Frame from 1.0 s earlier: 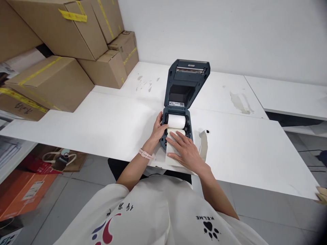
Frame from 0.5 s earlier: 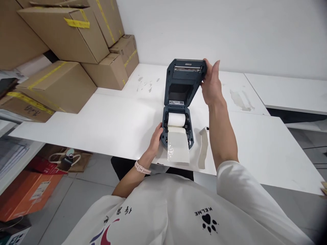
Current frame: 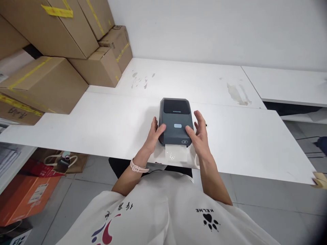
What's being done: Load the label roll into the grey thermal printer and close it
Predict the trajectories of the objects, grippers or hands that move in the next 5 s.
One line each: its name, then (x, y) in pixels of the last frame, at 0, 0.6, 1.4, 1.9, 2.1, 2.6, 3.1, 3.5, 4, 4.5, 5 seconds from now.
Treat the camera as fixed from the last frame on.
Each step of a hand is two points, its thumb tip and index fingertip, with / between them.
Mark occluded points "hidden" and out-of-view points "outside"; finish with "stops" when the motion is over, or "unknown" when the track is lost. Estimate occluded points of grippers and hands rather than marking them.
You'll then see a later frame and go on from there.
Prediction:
grey thermal printer with hinged lid: (176, 122) (176, 122) (175, 122) (176, 122) (177, 116) (175, 101) stops
large wide white label roll: (173, 118) (173, 118) (173, 118) (173, 118) (173, 118) (173, 118) (179, 117) (205, 100) (198, 106) stops
small narrow white label roll: (205, 126) (205, 126) (205, 126) (205, 126) (205, 126) (205, 126) (205, 126) (205, 126) (205, 126) (179, 113) (172, 122)
left hand: (163, 122)/(156, 116) (164, 133)/(157, 125) (159, 143)/(159, 149) (159, 134)/(158, 123) (156, 122)/(159, 112) (163, 122)/(162, 112) (162, 123)/(162, 112) (162, 122)/(162, 112) (162, 123)/(162, 112) (162, 123)/(162, 113) (167, 122)/(163, 111)
right hand: (186, 126)/(193, 112) (183, 130)/(189, 118) (179, 127)/(191, 111) (192, 131)/(193, 119) (201, 117)/(203, 101) (178, 99)/(179, 88) (178, 125)/(171, 105) (200, 106)/(203, 93) (206, 124)/(205, 114) (180, 119)/(173, 114) (171, 136)/(165, 132)

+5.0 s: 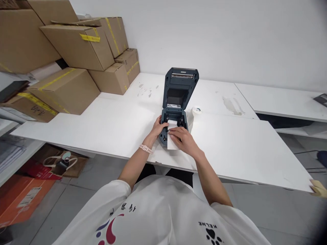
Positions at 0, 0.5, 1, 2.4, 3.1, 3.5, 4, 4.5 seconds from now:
grey thermal printer with hinged lid: (176, 107) (176, 107) (176, 107) (175, 125) (175, 125) (175, 125) (177, 120) (176, 106)
right hand: (171, 135)/(166, 132) (166, 147)/(167, 135) (172, 145)/(166, 139) (182, 130)/(190, 117) (180, 129)/(190, 118) (177, 126)/(189, 113) (193, 125)/(199, 108) (187, 84)/(195, 68)

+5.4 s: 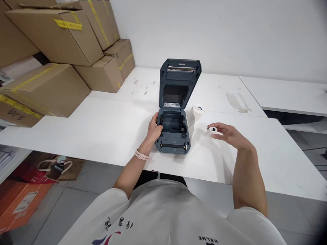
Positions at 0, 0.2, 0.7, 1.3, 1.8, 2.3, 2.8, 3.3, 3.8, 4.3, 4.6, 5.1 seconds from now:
grey thermal printer with hinged lid: (175, 105) (175, 105) (175, 105) (175, 105) (175, 105) (175, 105) (176, 116) (175, 128) stops
large wide white label roll: (197, 112) (197, 112) (204, 108) (172, 124) stops
left hand: (163, 128)/(159, 112) (162, 128)/(160, 112) (162, 128)/(160, 112) (162, 129)/(160, 112) (164, 127)/(160, 113) (165, 126)/(159, 114) (152, 115)/(161, 115) (167, 132)/(158, 120) (157, 148)/(157, 150) (168, 162)/(162, 171) (154, 147)/(154, 141) (155, 139)/(155, 126)
right hand: (211, 136)/(208, 130) (207, 130)/(205, 120) (202, 100)/(195, 99) (166, 131)/(164, 122) (169, 153)/(164, 137) (197, 108)/(192, 99) (210, 102)/(195, 91) (183, 139)/(190, 124) (182, 138)/(190, 126) (178, 133)/(190, 115) (177, 133)/(189, 114) (190, 135)/(193, 121)

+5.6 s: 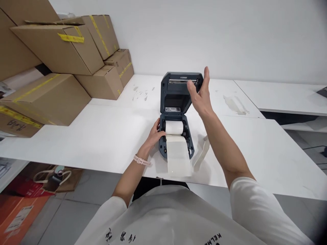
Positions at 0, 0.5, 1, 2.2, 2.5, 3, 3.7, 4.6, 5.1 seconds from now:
large wide white label roll: (174, 127) (173, 128) (189, 124) (201, 116) stops
small narrow white label roll: (211, 136) (211, 136) (211, 136) (211, 134) (180, 126) (171, 131) (173, 132) stops
left hand: (167, 132)/(161, 117) (162, 132)/(163, 126) (163, 133)/(164, 126) (162, 133)/(163, 125) (163, 132)/(163, 125) (164, 132)/(162, 124) (168, 131)/(163, 122) (169, 131)/(163, 122) (158, 122)/(162, 123)
right hand: (189, 88)/(209, 63) (170, 120)/(168, 110) (188, 133)/(177, 115) (210, 139)/(205, 134) (182, 132)/(174, 125) (174, 143)/(168, 140) (174, 156)/(170, 149) (175, 156)/(171, 150) (205, 114)/(205, 99)

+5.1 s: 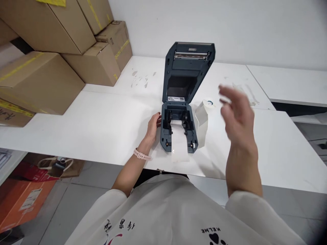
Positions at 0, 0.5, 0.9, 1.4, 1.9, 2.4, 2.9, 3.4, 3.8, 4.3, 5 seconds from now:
grey thermal printer with hinged lid: (179, 99) (182, 117) (179, 125) (180, 126) (180, 126) (183, 120) (179, 100) stops
large wide white label roll: (207, 106) (207, 106) (207, 106) (207, 106) (207, 106) (207, 106) (207, 106) (207, 106) (207, 106) (207, 106) (215, 104)
small narrow white label roll: (176, 123) (176, 123) (176, 123) (176, 123) (176, 123) (176, 123) (176, 123) (176, 123) (184, 130) (216, 135) (215, 139)
left hand: (160, 113)/(164, 114) (152, 110)/(159, 110) (174, 132)/(159, 117) (168, 150)/(170, 162) (180, 158)/(176, 169) (160, 116)/(158, 111) (171, 124)/(163, 104) (170, 123)/(161, 105) stops
right hand: (219, 104)/(220, 86) (214, 111)/(200, 101) (191, 137)/(187, 125) (192, 138)/(186, 131) (185, 140)/(180, 134) (220, 107)/(224, 71) (215, 14)/outside (180, 105)/(173, 106) (186, 137)/(176, 130) (218, 137)/(214, 129) (197, 117)/(192, 108)

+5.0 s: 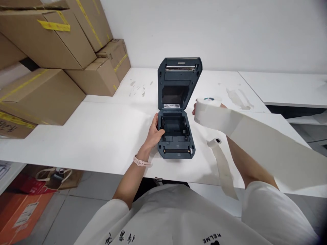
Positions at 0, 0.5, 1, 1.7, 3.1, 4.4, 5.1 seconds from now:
grey thermal printer with hinged lid: (175, 108) (175, 108) (175, 108) (175, 108) (175, 108) (176, 132) (176, 134)
large wide white label roll: (207, 111) (173, 129) (172, 129) (172, 129) (172, 128) hidden hidden
left hand: (166, 130)/(156, 113) (165, 132)/(157, 113) (165, 132)/(158, 113) (166, 131)/(159, 113) (163, 127)/(160, 115) (171, 145)/(166, 131) (180, 174)/(173, 178)
right hand: (192, 124)/(187, 115) (171, 140)/(168, 128) (170, 140)/(168, 128) (171, 144)/(164, 128) (172, 133)/(166, 118) (180, 150)/(186, 129) (188, 142)/(192, 129)

